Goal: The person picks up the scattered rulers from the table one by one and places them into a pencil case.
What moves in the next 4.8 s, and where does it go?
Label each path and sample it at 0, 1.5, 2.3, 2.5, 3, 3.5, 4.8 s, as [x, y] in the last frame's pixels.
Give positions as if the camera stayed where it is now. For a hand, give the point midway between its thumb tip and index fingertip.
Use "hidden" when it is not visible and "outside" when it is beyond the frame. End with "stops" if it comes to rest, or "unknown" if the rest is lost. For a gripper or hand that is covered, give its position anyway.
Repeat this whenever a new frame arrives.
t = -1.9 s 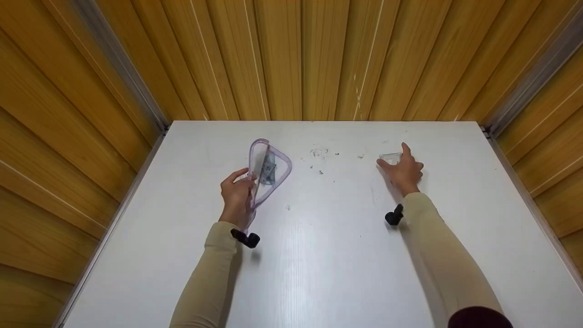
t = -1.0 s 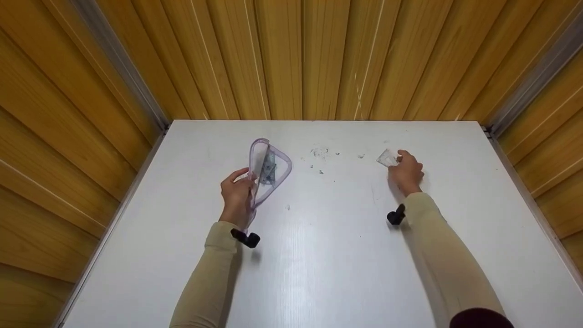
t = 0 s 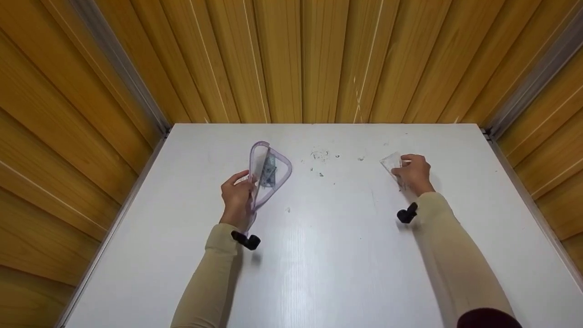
clear triangular ruler with black label: [394, 166] [398, 165] [398, 163] [398, 163] [392, 161] [385, 158] [361, 151]
right hand: [403, 167] [407, 162] [408, 160] [408, 161] [402, 156] [394, 153] [369, 147]

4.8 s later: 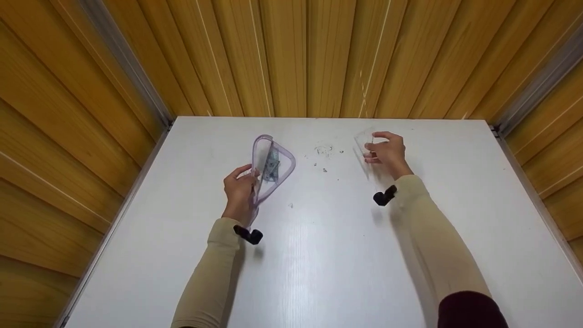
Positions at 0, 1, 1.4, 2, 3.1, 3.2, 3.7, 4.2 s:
clear triangular ruler with black label: [366, 147] [345, 146] [336, 147] [326, 148] [308, 149] [305, 150] [295, 153] [284, 156]
right hand: [374, 142] [354, 141] [345, 141] [333, 143] [315, 146] [314, 147] [303, 151] [292, 153]

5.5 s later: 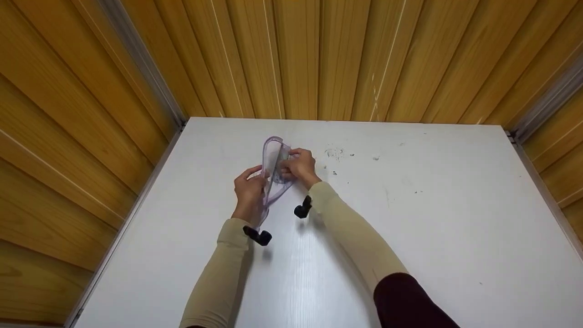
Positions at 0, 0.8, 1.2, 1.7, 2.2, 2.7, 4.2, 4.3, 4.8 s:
right hand: [289, 161] [288, 163] [289, 162] [289, 164] [291, 166] [291, 165] [294, 156] [294, 156] [295, 150]

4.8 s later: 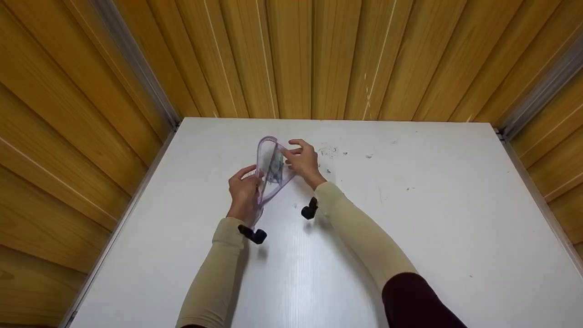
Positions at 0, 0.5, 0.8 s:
right hand: [289, 149] [300, 146] [312, 142]

